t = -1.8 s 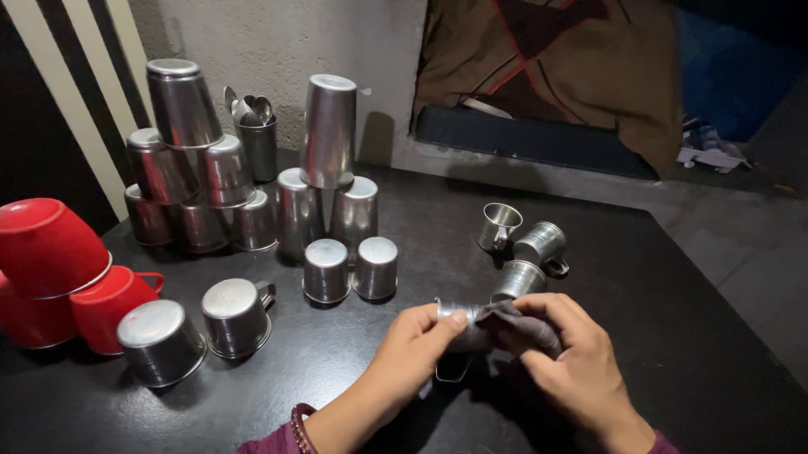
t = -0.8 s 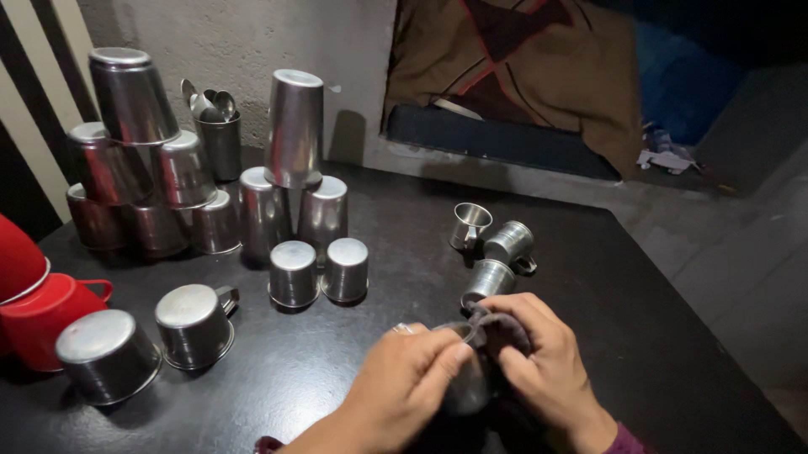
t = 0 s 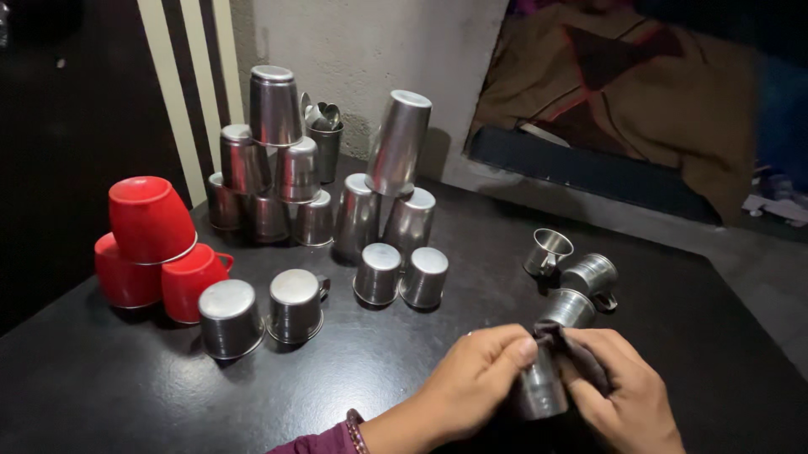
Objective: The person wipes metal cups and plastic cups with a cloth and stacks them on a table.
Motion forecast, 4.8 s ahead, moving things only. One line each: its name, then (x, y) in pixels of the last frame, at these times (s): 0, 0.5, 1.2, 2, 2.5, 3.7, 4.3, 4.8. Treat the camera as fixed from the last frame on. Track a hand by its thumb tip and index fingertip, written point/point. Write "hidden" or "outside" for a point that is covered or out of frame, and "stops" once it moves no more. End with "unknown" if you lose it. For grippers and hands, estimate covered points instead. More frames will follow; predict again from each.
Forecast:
dark plaid cloth: (578, 357) (568, 395) (582, 379) (575, 330) (547, 365) hidden hidden hidden
small steel mug: (538, 381) (533, 353) (532, 361) (503, 341) (479, 315) (515, 256) (403, 239) (407, 246)
left hand: (529, 345)/(527, 367) (501, 313)/(519, 331) (555, 405)/(534, 322) (487, 308)/(496, 318) (446, 272)/(483, 313) (504, 367)/(500, 349) (476, 356)/(477, 333) (489, 364)/(478, 350)
right hand: (573, 377)/(562, 329) (547, 393)/(553, 321) (522, 394)/(537, 331) (566, 388)/(544, 322) (546, 417)/(526, 363) (503, 288)/(521, 239) (384, 264)/(408, 223) (459, 261)/(449, 264)

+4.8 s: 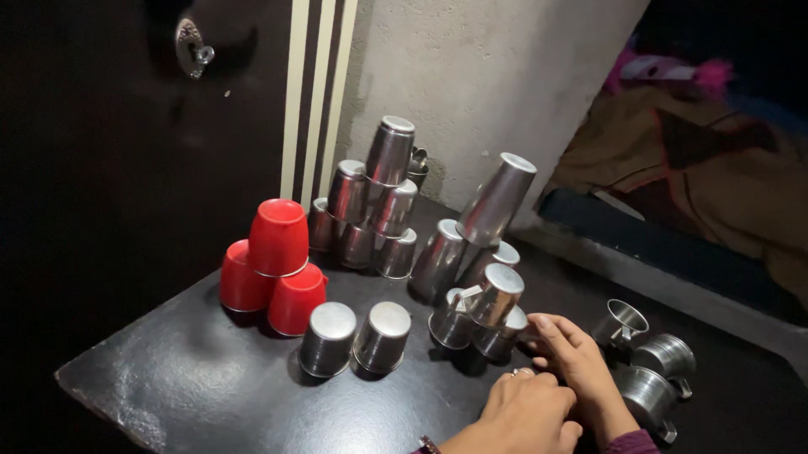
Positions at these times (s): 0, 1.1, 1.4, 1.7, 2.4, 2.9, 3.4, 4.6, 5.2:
small steel mug: (495, 295) (495, 295) (496, 298) (503, 300) (541, 314) (546, 314) (563, 308) (562, 295) (562, 295)
small steel mug: (451, 320) hidden hidden (463, 313) (502, 332) (503, 336) (522, 334) (521, 318) (521, 318)
small steel mug: (501, 334) (498, 345) (501, 346) (506, 346) (553, 352) (556, 354) (573, 351) (581, 343) (581, 343)
wide steel mug: (383, 337) (383, 337) (383, 337) (383, 337) (383, 337) (383, 337) (383, 337) (383, 337) (418, 338)
left hand: (574, 433)/(561, 415) (487, 284)/(466, 266) (508, 310)/(465, 269) (511, 329)/(465, 267) (533, 354)/(506, 287) (513, 358)/(498, 296) (541, 381)/(524, 304) (492, 323)/(483, 294) (458, 315)/(421, 302)
right hand: (543, 321)/(529, 321) (513, 366)/(515, 333) (501, 365)/(516, 333) (506, 363)/(522, 327) (547, 369)/(562, 332) (540, 371)/(568, 328) (563, 366)/(593, 330) (501, 368)/(534, 312) (403, 373)/(410, 322)

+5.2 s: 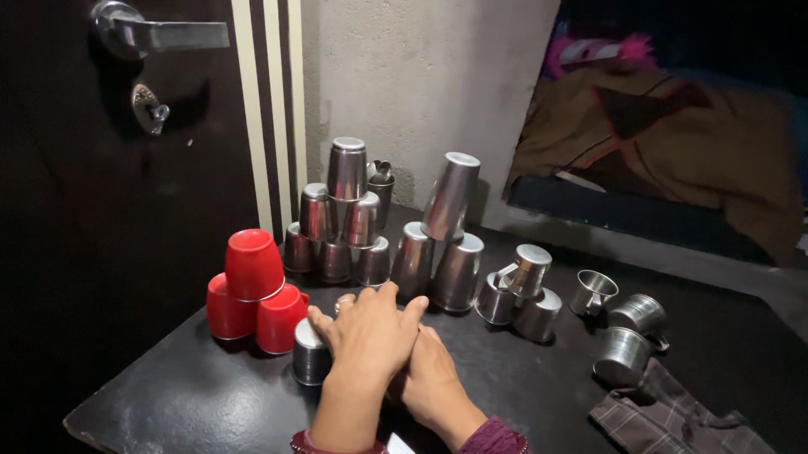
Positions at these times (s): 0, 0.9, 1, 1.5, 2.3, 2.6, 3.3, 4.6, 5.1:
wide steel mug: (312, 352) (410, 340) (420, 348) (499, 336) (564, 342) (584, 338) (588, 323) (579, 328) (572, 320)
wide steel mug: (398, 334) (447, 326) (466, 331) (545, 339) (625, 331) (636, 328) (636, 326) (620, 300) (598, 291)
left hand: (422, 302)/(391, 297) (434, 368)/(421, 294) (426, 369)/(425, 299) (494, 352)/(479, 321) (562, 385)/(547, 335) (579, 392)/(569, 330) (601, 392)/(598, 347) (592, 396)/(592, 362) (582, 378)/(580, 354)
right hand: (383, 364)/(383, 317) (435, 344)/(457, 303) (454, 344)/(477, 304) (533, 349)/(562, 316) (611, 322)/(641, 318) (617, 321)/(651, 314) (613, 324)/(659, 310) (612, 300)/(634, 296) (591, 294)/(607, 286)

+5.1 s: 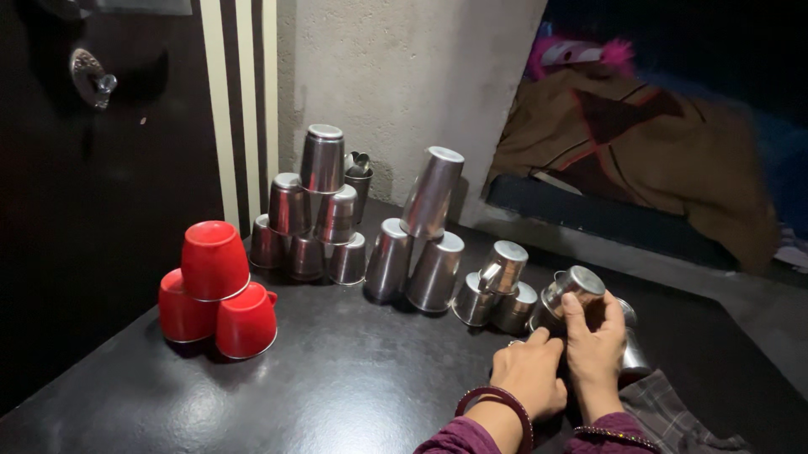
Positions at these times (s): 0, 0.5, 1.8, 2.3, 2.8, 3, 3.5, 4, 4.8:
wide steel mug: (548, 322) (547, 326) (549, 327) (543, 325) (543, 322) (545, 322) (545, 320) (543, 322) (537, 304)
wide steel mug: (574, 293) (561, 287) (554, 288) (543, 285) (546, 284) (548, 283) stops
left hand: (557, 381)/(555, 357) (553, 374)/(548, 362) (527, 355)/(522, 340) (528, 355)/(521, 340) (528, 348)/(517, 334) (524, 343)/(514, 330) (522, 338)/(513, 328) (494, 310)/(489, 309) (463, 268)/(465, 256)
right hand: (568, 297)/(584, 288) (552, 298)/(591, 282) (554, 331)/(576, 308) (545, 335)/(574, 306) (546, 335)/(572, 308) (548, 337)/(574, 308) (547, 334)/(573, 306) (544, 335)/(574, 307) (512, 297)/(528, 278)

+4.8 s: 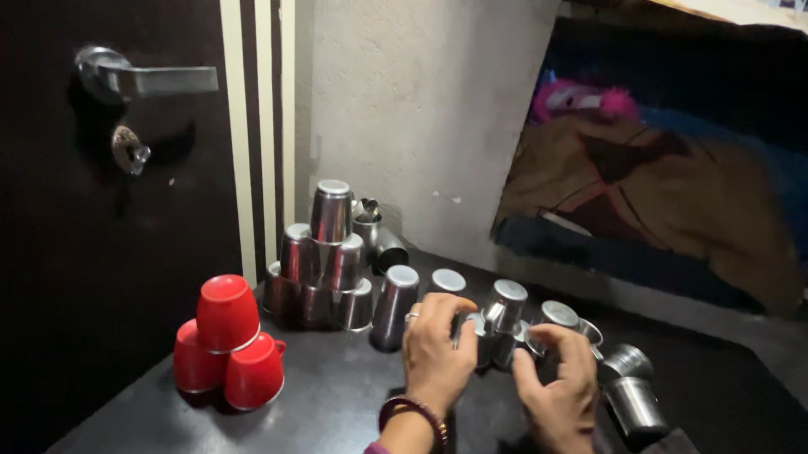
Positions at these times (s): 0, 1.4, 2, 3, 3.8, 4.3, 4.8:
small steel mug: (505, 306) (505, 306) (505, 306) (505, 306) (505, 306) (476, 286) (481, 281)
tall steel tumbler: (388, 250) hidden (424, 205) (429, 223) (437, 232) (434, 221) (429, 215)
left hand: (469, 323)/(470, 312) (381, 204)/(398, 210) (430, 222)/(412, 191) (443, 259)/(407, 204) (441, 274)/(415, 201) (442, 228)/(393, 175) (439, 222)/(394, 168)
right hand: (520, 352)/(536, 333) (417, 245)/(416, 234) (460, 292)/(453, 255) (438, 310)/(454, 275) (477, 305)/(489, 254) (490, 276)/(481, 273) (484, 285)/(486, 271)

